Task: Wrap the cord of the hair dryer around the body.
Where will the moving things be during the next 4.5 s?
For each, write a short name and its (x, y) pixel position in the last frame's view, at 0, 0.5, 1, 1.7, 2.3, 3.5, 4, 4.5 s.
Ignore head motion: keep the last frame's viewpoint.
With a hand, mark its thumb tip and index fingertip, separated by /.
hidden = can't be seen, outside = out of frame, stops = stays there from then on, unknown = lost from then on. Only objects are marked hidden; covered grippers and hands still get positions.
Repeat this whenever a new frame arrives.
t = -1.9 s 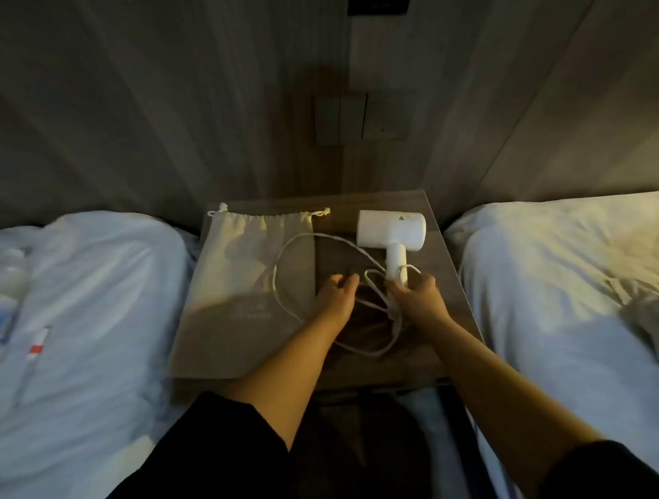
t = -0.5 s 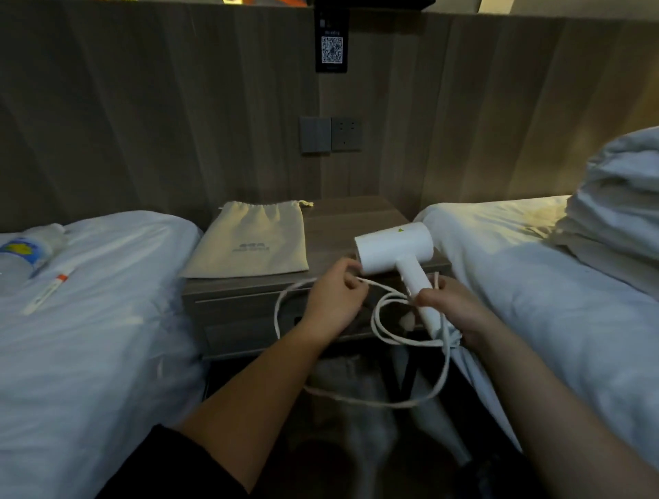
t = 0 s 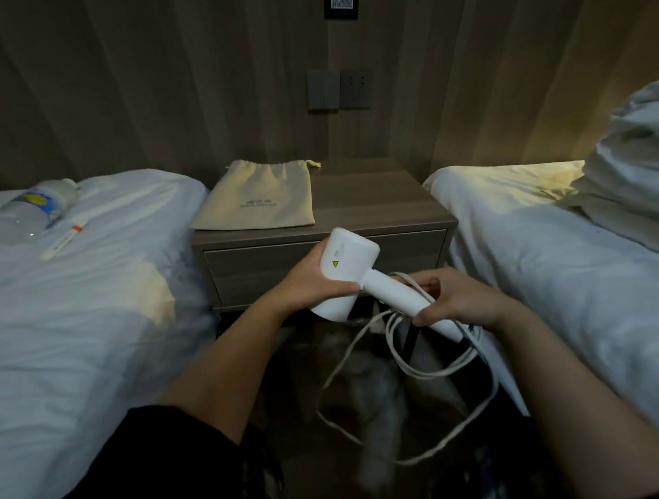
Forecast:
white hair dryer with cord: (355, 278) (309, 268) (321, 269) (296, 260) (289, 253) (315, 273) (319, 279) (328, 273)
left hand: (360, 284)/(343, 238) (309, 270)/(281, 242) (330, 278)/(298, 231) (298, 260)/(266, 236) (285, 254)/(264, 238) (325, 279)/(303, 237) (326, 279)/(300, 247) (324, 267)/(298, 255)
right hand: (411, 325)/(386, 284) (433, 274)/(427, 286) (399, 274)/(389, 296) (426, 294)/(414, 284) (409, 254)/(401, 264) (374, 274)/(373, 291) (357, 289)/(373, 306) (366, 274)/(378, 297)

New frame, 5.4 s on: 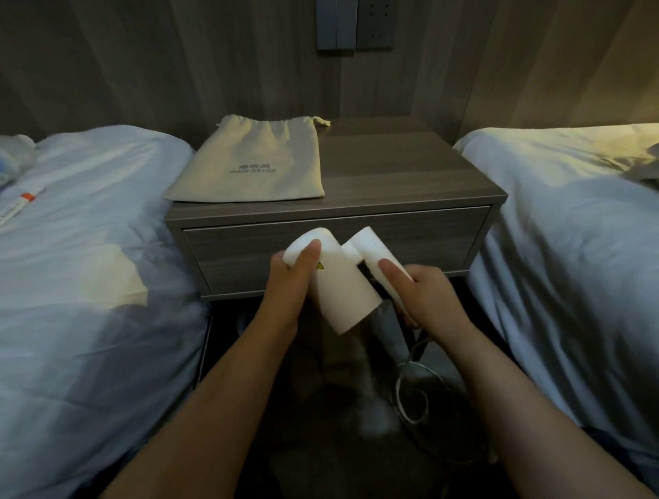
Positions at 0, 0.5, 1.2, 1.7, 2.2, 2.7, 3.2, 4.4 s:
white hair dryer with cord: (346, 274) (384, 322) (370, 291) (347, 221) (314, 204) (345, 236) (372, 313) (374, 253)
left hand: (317, 244)/(299, 244) (357, 361)/(370, 287) (347, 337)/(352, 290) (331, 270)/(345, 247) (322, 239)/(314, 225) (343, 286)/(321, 234) (352, 344)/(358, 294) (381, 299)/(356, 245)
right hand: (380, 259)/(390, 294) (397, 290)/(421, 302) (456, 223)/(435, 222) (416, 251)/(403, 247) (399, 277)/(390, 284) (382, 326)/(359, 321) (395, 292)/(411, 295) (417, 255)/(383, 228)

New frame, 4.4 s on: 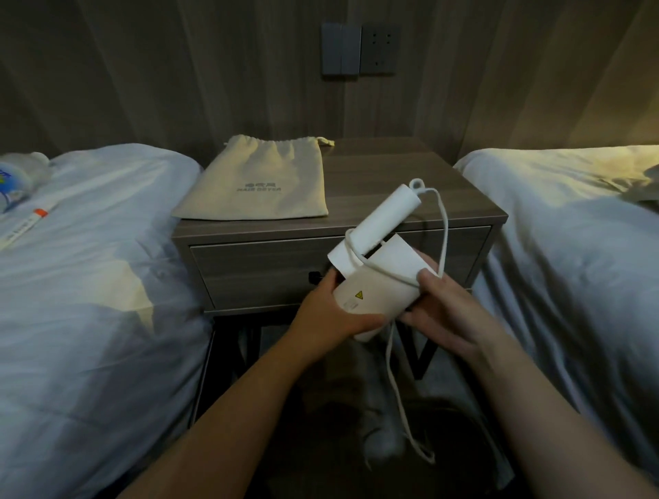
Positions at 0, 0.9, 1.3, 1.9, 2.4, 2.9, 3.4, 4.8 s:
white hair dryer with cord: (377, 273) (372, 282) (375, 284) (370, 287) (366, 274) (352, 257) (374, 311) (403, 353)
left hand: (384, 318)/(359, 263) (390, 323)/(340, 245) (390, 315)/(345, 250) (366, 279)/(347, 253) (375, 284)/(338, 237) (368, 290)/(318, 221) (372, 348)/(368, 267) (389, 386)/(414, 304)
right hand: (419, 276)/(386, 247) (420, 259)/(386, 255) (409, 273)/(387, 259) (394, 277)/(398, 248) (395, 264)/(384, 237) (380, 310)/(381, 327) (418, 355)/(390, 372) (427, 302)/(416, 295)

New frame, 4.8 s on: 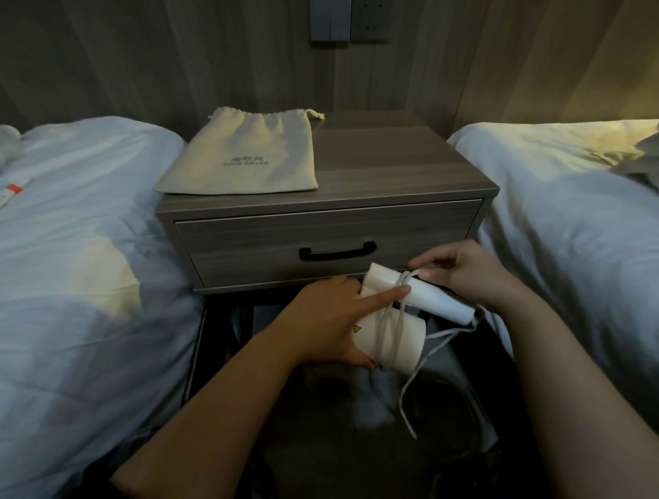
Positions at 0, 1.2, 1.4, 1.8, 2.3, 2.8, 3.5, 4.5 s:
white hair dryer with cord: (393, 325) (364, 280) (362, 279) (362, 278) (352, 261) (338, 253) (358, 274) (354, 272)
left hand: (379, 357)/(405, 276) (372, 304)/(349, 245) (371, 292)/(344, 244) (364, 278)/(344, 241) (343, 243)/(343, 240) (312, 228)/(341, 250) (346, 252)/(349, 254) (354, 270)/(329, 240)
right hand: (417, 275)/(407, 268) (409, 252)/(400, 267) (384, 262)/(369, 282) (373, 276)/(369, 273) (422, 245)/(386, 261) (374, 300)/(368, 303) (381, 273)/(399, 303) (377, 289)/(393, 320)

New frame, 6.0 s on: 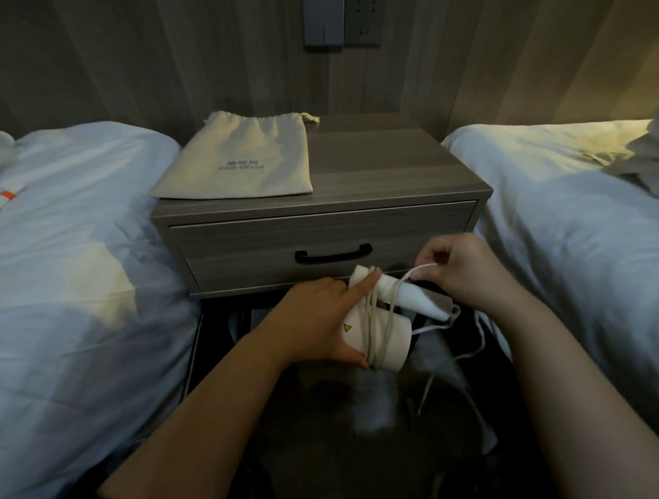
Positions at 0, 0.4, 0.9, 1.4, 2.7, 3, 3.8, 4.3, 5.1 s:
white hair dryer with cord: (381, 325) (391, 329) (385, 329) (386, 302) (360, 270) (361, 272) (360, 269) (363, 290) (374, 313)
left hand: (372, 357)/(378, 258) (382, 363)/(405, 276) (374, 360)/(389, 283) (375, 327)/(380, 261) (345, 251)/(349, 249) (363, 268)/(338, 244) (372, 301)/(344, 226) (366, 324)/(359, 241) (368, 345)/(380, 263)
right hand: (408, 276)/(420, 274) (400, 267)/(396, 258) (396, 271)/(406, 279) (438, 274)/(409, 267) (385, 267)/(397, 295) (393, 303)/(406, 317) (397, 328)/(400, 331) (383, 295)/(372, 288) (410, 280)/(411, 277)

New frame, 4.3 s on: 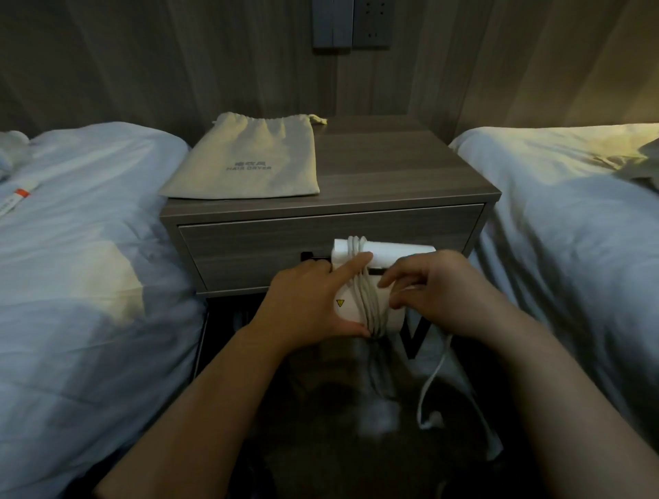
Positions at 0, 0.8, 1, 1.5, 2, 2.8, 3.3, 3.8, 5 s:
white hair dryer with cord: (369, 292) (379, 315) (382, 320) (391, 324) (395, 333) (377, 277) (372, 273) (370, 276) (364, 262)
left hand: (372, 326)/(366, 242) (373, 347)/(386, 266) (374, 352)/(390, 273) (380, 360)/(399, 275) (385, 369)/(405, 293) (367, 276)/(366, 242) (368, 269)/(358, 242) (370, 278)/(329, 228) (373, 291)/(337, 220)
right hand: (388, 297)/(378, 290) (416, 283)/(417, 280) (415, 294)/(438, 286) (420, 283)/(424, 276) (411, 280)/(446, 287) (434, 275)/(401, 253) (390, 260)/(364, 258) (375, 270)/(365, 260) (412, 243)/(396, 282)

